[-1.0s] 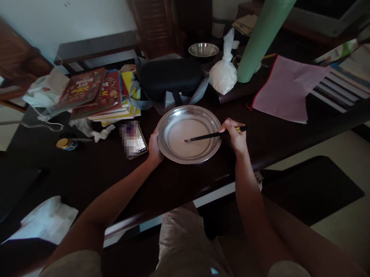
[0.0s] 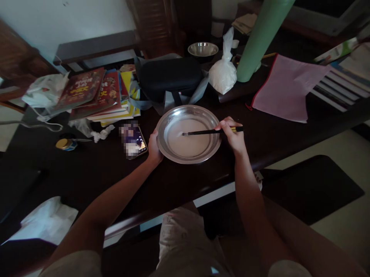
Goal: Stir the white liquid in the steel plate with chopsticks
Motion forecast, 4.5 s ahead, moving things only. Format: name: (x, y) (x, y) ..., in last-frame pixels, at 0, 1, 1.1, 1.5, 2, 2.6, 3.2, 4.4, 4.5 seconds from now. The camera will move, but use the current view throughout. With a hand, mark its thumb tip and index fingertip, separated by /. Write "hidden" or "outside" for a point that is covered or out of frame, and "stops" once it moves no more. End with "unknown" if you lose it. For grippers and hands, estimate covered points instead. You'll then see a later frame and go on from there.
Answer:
left hand: (158, 127)/(162, 131) (158, 126)/(162, 130) (158, 126)/(162, 130) (158, 127)/(161, 130) (158, 129)/(162, 130) (158, 127)/(157, 119) stops

